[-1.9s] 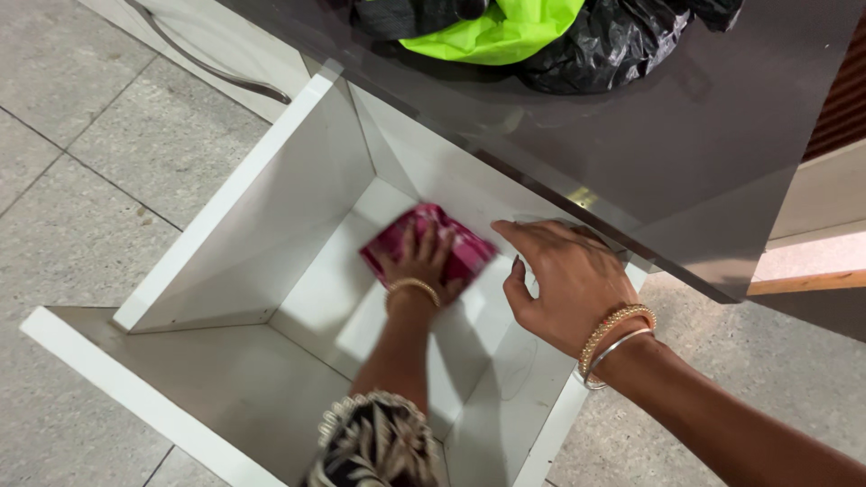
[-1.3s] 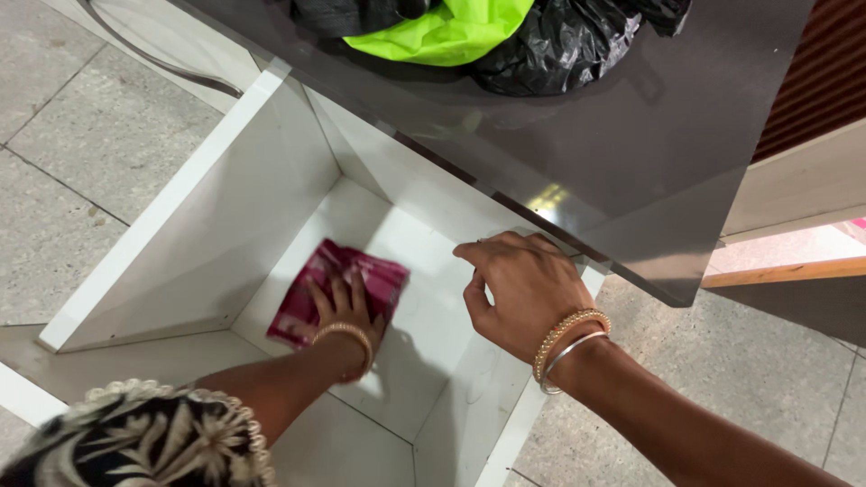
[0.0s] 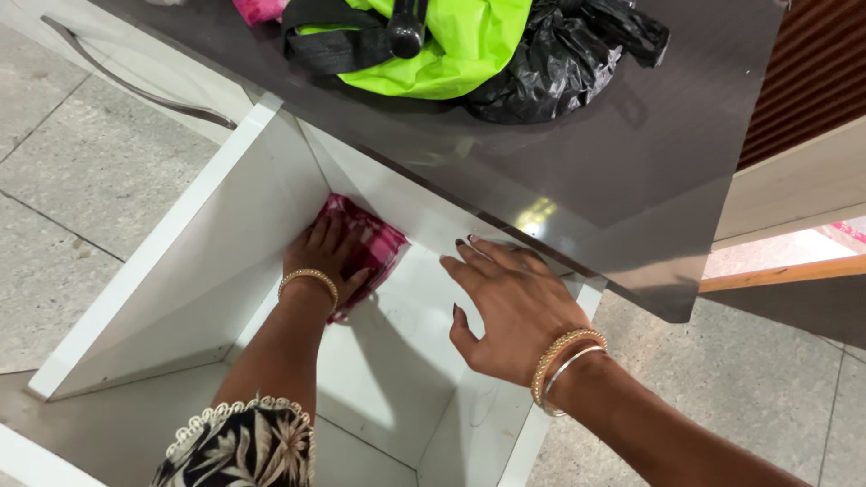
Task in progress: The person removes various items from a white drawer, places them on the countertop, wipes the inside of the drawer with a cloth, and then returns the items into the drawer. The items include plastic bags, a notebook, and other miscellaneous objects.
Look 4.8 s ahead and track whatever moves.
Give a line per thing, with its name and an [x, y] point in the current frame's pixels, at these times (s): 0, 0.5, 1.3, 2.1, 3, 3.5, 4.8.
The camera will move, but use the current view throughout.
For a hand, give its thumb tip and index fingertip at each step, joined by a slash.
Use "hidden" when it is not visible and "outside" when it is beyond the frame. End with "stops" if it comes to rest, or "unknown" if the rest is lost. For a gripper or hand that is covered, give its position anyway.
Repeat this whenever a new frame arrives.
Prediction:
pink checked cloth: [355, 252] [297, 307] [340, 425] [473, 299] [367, 243] [365, 321] [243, 198]
left hand: [371, 272]/[361, 223] [339, 318]/[300, 275] [385, 422]/[357, 405] [472, 358]/[474, 322] [366, 281]/[345, 228] [319, 248]/[323, 332] [180, 243]/[257, 196]
right hand: [463, 316]/[449, 257] [461, 311]/[452, 254] [471, 315]/[458, 268] [492, 296]/[467, 257] [485, 306]/[461, 274] [464, 297]/[457, 267] [415, 405]/[388, 319]

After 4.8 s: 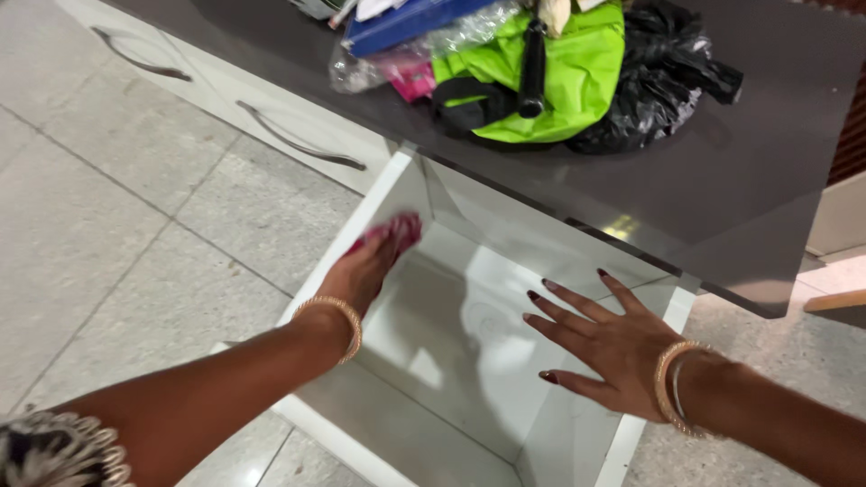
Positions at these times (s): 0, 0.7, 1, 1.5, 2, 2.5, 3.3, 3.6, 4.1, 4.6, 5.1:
pink checked cloth: [390, 238] [383, 311] [424, 252] [417, 290] [397, 378] [520, 483] [448, 423] outside [435, 410] [452, 413] [638, 424]
left hand: [352, 274]/[399, 236] [319, 360]/[363, 336] [374, 306]/[414, 267] [374, 335]/[402, 310] [395, 395]/[385, 389] outside [551, 464]/[516, 442] outside/[535, 477] [437, 402]/[413, 385] [496, 421]/[466, 422] [629, 398]/[659, 415]
right hand: [543, 382]/[517, 315] [537, 374]/[520, 317] [498, 350]/[473, 297] [499, 347]/[472, 297] [538, 346]/[526, 289] [538, 352]/[529, 305] [555, 411]/[542, 370] [560, 408]/[545, 370] [563, 405]/[544, 367] [589, 406]/[550, 354] [645, 384]/[653, 326]

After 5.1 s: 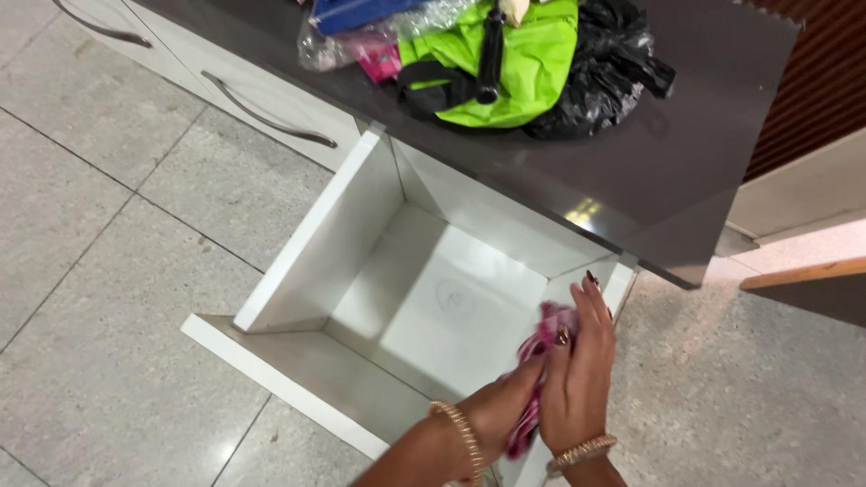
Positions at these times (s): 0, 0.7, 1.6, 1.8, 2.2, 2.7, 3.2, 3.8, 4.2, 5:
pink checked cloth: [544, 363] [492, 392] [488, 308] [477, 336] [476, 378] [400, 348] [448, 345] [452, 323] [458, 314] [435, 333]
left hand: [552, 352]/[579, 369] [517, 379]/[511, 377] [490, 355]/[510, 313] [462, 373]/[494, 355] [460, 412]/[482, 392] [367, 360]/[389, 342] [459, 387]/[455, 375] [419, 286]/[413, 279] [459, 341]/[490, 301] [457, 371]/[454, 331]
right hand: [562, 337]/[574, 288] [529, 334]/[544, 273] [507, 288]/[503, 252] [503, 303]/[490, 267] [504, 304]/[490, 271] [499, 307]/[496, 280] [496, 300]/[501, 281] [509, 305]/[496, 271] [508, 302]/[501, 269] [491, 294]/[489, 243]

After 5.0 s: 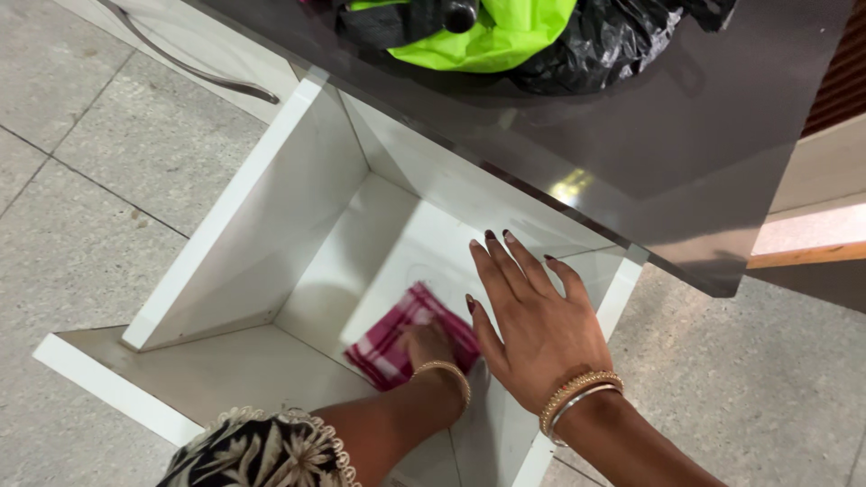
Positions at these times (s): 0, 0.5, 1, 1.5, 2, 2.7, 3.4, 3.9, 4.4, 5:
pink checked cloth: [410, 340] [421, 238] [359, 271] [368, 314] [447, 280] [335, 286] [349, 253] [313, 248] [157, 200] [317, 181]
left hand: [435, 377]/[433, 330] [433, 263]/[445, 224] [390, 295]/[361, 239] [404, 365]/[379, 297] [472, 334]/[478, 289] [387, 276]/[336, 255] [381, 282]/[380, 233] [369, 282]/[371, 260] [193, 330]/[173, 297] [279, 241]/[329, 216]
right hand: [480, 308]/[479, 242] [486, 310]/[486, 246] [488, 313]/[489, 251] [489, 306]/[493, 250] [490, 312]/[494, 248] [486, 313]/[490, 247] [483, 320]/[486, 251] [477, 316]/[483, 250] [465, 324]/[472, 257] [454, 343]/[449, 262]

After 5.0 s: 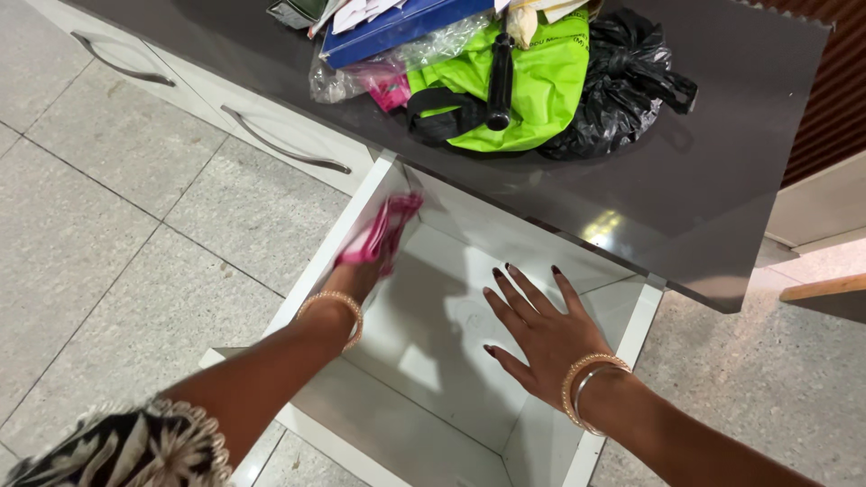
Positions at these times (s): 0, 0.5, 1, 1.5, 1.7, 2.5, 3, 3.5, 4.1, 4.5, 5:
pink checked cloth: [382, 233] [389, 230] [411, 284] [497, 298] [496, 317] [416, 282] [479, 356] [479, 292] [402, 319] [448, 375] [431, 295]
left hand: [349, 280]/[385, 258] [382, 279]/[404, 253] [454, 291]/[434, 263] [541, 360]/[549, 323] [494, 382]/[532, 363] [432, 330]/[429, 276] [502, 431]/[513, 368] [473, 343]/[508, 309] [445, 352]/[420, 301] [503, 392]/[474, 357] [478, 304]/[438, 276]
right hand: [494, 349]/[485, 286] [498, 336]/[489, 277] [517, 343]/[508, 281] [520, 336]/[518, 272] [520, 327]/[527, 273] [521, 322]/[524, 274] [527, 311]/[529, 277] [526, 315]/[526, 281] [532, 316]/[531, 282] [538, 316]/[534, 281] [541, 320]/[534, 278]

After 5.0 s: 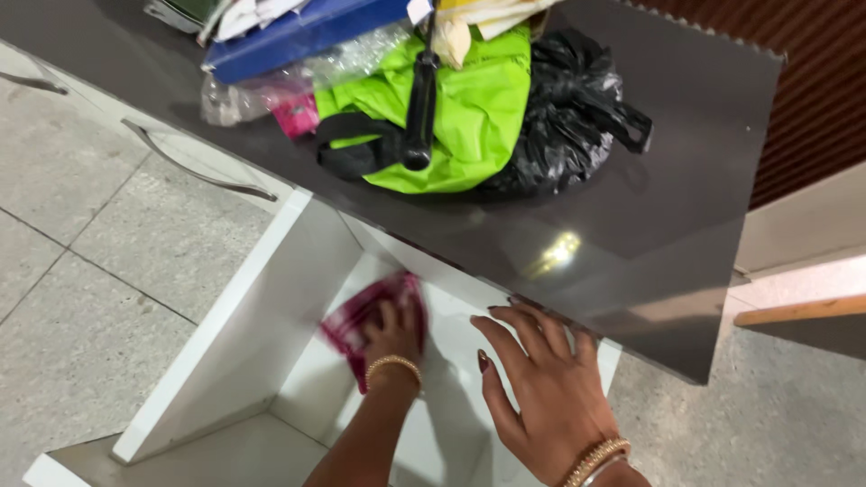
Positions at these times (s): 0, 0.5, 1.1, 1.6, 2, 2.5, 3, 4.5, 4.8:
pink checked cloth: [377, 325] [454, 299] [486, 313] [437, 278] [472, 274] [420, 238] [340, 265] [409, 419] [379, 406]
left hand: [429, 334]/[386, 302] [467, 304]/[424, 271] [512, 358]/[470, 272] [413, 297]/[433, 289] [436, 314]/[483, 292] [372, 268]/[410, 249] [326, 291]/[326, 277] [407, 427]/[410, 414] [369, 397]/[408, 366]
right hand: [490, 367]/[483, 316] [490, 371]/[495, 301] [520, 391]/[513, 324] [497, 374]/[489, 316] [477, 387]/[480, 311] [470, 384]/[476, 302] [482, 370]/[481, 300] [448, 372]/[451, 303] [478, 382]/[463, 321]

